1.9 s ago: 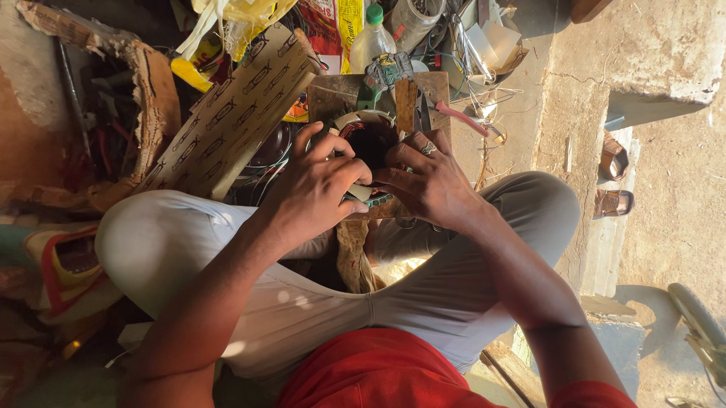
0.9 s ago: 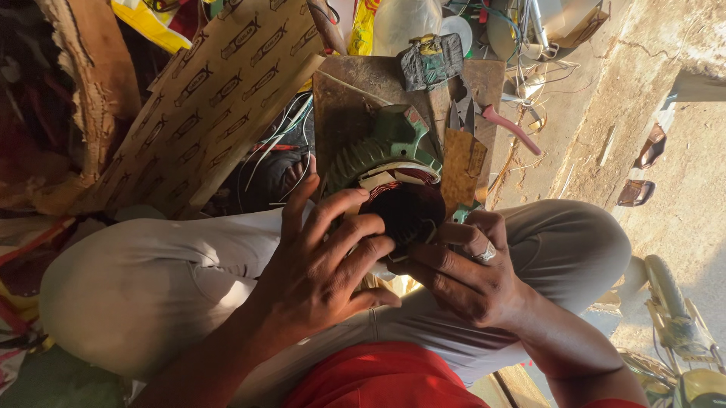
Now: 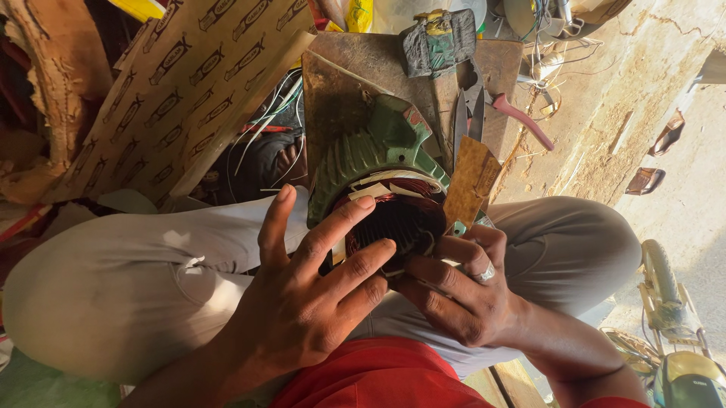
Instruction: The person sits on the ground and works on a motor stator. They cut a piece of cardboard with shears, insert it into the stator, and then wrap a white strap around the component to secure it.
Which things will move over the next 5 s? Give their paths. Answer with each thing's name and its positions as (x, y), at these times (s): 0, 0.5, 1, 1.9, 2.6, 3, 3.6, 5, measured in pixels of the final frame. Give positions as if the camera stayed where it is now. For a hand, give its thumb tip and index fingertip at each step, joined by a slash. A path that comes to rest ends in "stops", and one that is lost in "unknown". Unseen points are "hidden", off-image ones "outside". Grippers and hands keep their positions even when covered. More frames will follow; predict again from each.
green motor stator with copper windings: (383, 198) (384, 199) (384, 202) (398, 228) (397, 242) (399, 240) (399, 284) (399, 284)
small brown cardboard piece: (471, 184) (471, 184) (471, 184) (471, 184) (460, 190) (431, 184) (438, 193) hidden
left hand: (382, 295)/(373, 283) (387, 302)/(376, 298) (384, 295)/(372, 292) (404, 310)/(402, 280) (420, 326)/(386, 295) (422, 309)/(386, 281) (422, 195)/(434, 175) (410, 175)/(410, 166)
right hand: (397, 301)/(398, 281) (404, 301)/(399, 280) (403, 301)/(400, 281) (423, 299)/(420, 291) (465, 217)/(473, 200) (457, 205)/(456, 194) (448, 197)/(447, 184) (434, 205)/(437, 200)

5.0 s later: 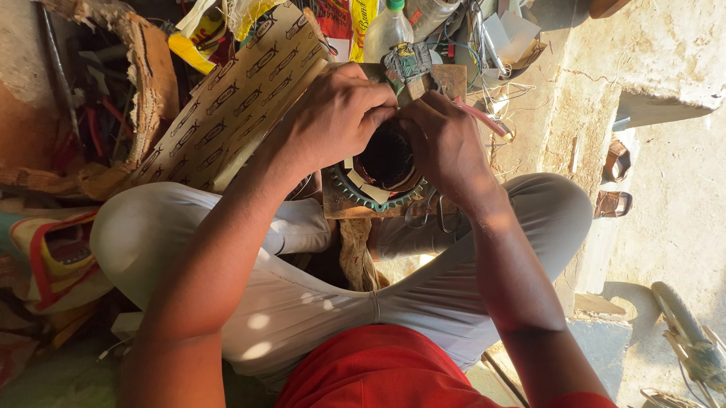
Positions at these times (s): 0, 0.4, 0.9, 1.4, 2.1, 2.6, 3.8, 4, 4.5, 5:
small brown cardboard piece: hidden hidden hidden (413, 119) (397, 112) (404, 110) (394, 113) (393, 115) hidden hidden
right hand: (402, 123)/(403, 117) (402, 123)/(401, 115) (407, 125)/(406, 120) (423, 135)/(434, 111) (417, 127)/(412, 111) (417, 115)/(416, 106) (403, 125)/(403, 116) stops

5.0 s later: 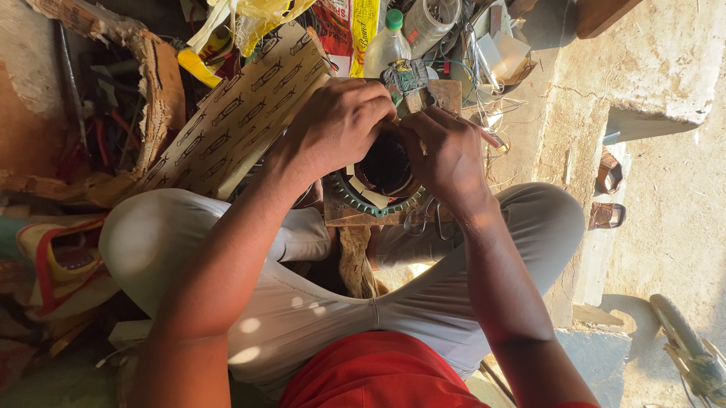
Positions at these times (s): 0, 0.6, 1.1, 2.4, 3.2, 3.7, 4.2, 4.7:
small brown cardboard piece: hidden (401, 129) (404, 119) (406, 118) (430, 108) (432, 110) (428, 109) (418, 122)
left hand: (377, 120)/(384, 116) (379, 124)/(374, 118) (387, 199)/(379, 198) (387, 147)/(395, 135) (413, 136)/(406, 132) (414, 135)/(401, 135) (409, 134)/(397, 139) (404, 129)/(394, 136)
right hand: (402, 133)/(403, 126) (418, 142)/(427, 112) (421, 141)/(428, 137) (415, 130)/(417, 121) (429, 135)/(441, 116) (430, 139)/(441, 116) (422, 145)/(436, 121) (419, 147)/(423, 137)

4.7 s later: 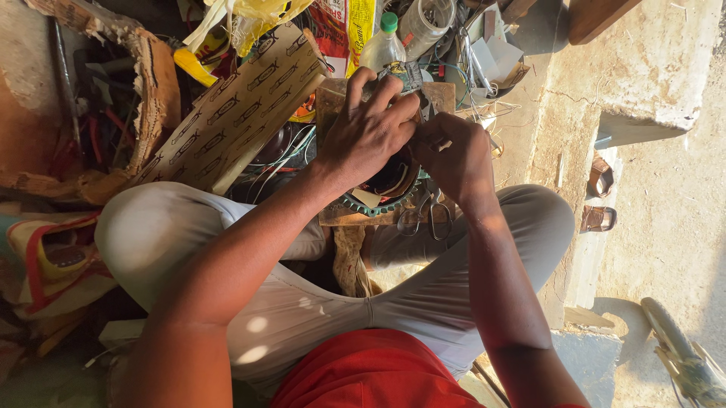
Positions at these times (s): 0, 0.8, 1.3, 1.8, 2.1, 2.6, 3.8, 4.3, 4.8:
small brown cardboard piece: (415, 121) hidden hidden (408, 126) (404, 118) (405, 128) (387, 122) (393, 128) (399, 134)
left hand: (401, 128)/(392, 135) (400, 127)/(392, 133) (399, 128)/(392, 133) (391, 131)/(388, 129) (385, 124)/(406, 79) (395, 118)/(406, 120) (380, 127)/(380, 113) (373, 115)/(377, 119) (377, 114)/(382, 119)
right hand: (416, 146)/(420, 136) (414, 146)/(410, 140) (411, 145)/(438, 110) (412, 151)/(421, 125) (412, 147)/(426, 112) (415, 145)/(426, 114) (400, 130)/(399, 126) (398, 136)/(395, 129) (404, 144)/(409, 133)

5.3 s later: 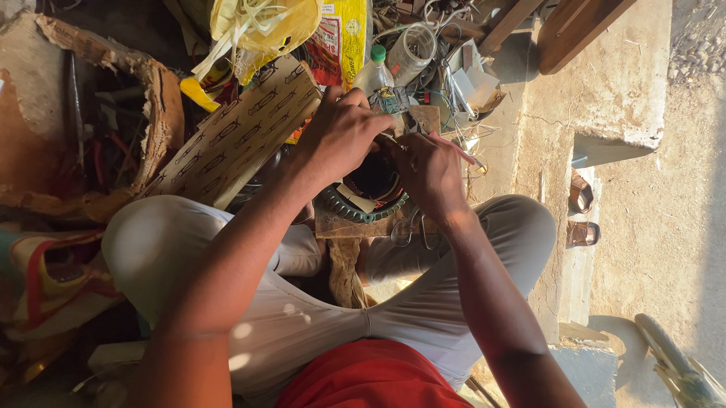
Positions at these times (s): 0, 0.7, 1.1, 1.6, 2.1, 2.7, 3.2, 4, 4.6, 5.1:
left hand: (375, 130)/(389, 123) (378, 143)/(382, 129) (379, 135)/(377, 137) (370, 137)/(378, 133) (379, 138)/(391, 139) (391, 131)/(390, 133) (389, 134)/(393, 130) (384, 154)/(392, 125) (390, 140)/(385, 152) (383, 137)/(385, 127)
right hand: (396, 150)/(397, 145) (395, 151)/(395, 145) (406, 157)/(411, 143) (395, 144)/(393, 138) (402, 152)/(417, 128) (398, 152)/(418, 128) (399, 157)/(415, 130) (396, 164)/(416, 142) (400, 161)/(405, 155) (400, 153)/(412, 137)

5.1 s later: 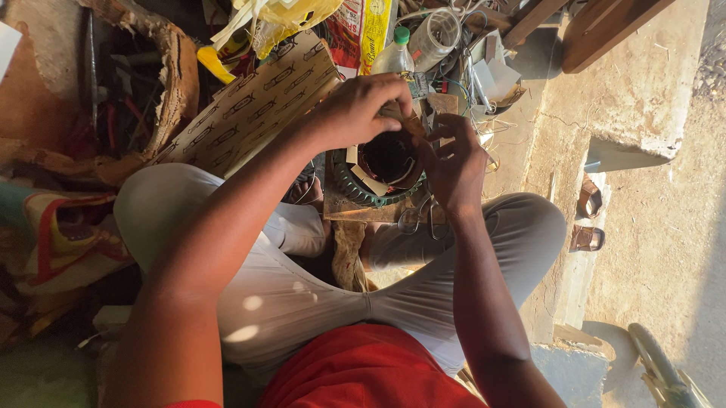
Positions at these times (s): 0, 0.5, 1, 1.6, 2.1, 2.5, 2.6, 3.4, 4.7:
small brown cardboard piece: (408, 121) (397, 118) (388, 121) (390, 122) (392, 123) (393, 124) (390, 123) hidden (400, 125)
left hand: (399, 124)/(401, 113) (393, 129)/(401, 110) (390, 134)/(395, 89) (376, 126)/(396, 86) (381, 144)/(391, 87) (385, 135)/(389, 117) (383, 130)/(387, 119) (385, 128)/(393, 109) (389, 126)/(393, 119)
right hand: (415, 141)/(429, 125) (413, 128)/(411, 121) (413, 128)/(400, 117) (410, 127)/(399, 121) (401, 135)/(394, 127) (402, 135)/(401, 123) (403, 134)/(400, 123) (408, 134)/(404, 126) (418, 140)/(410, 130)

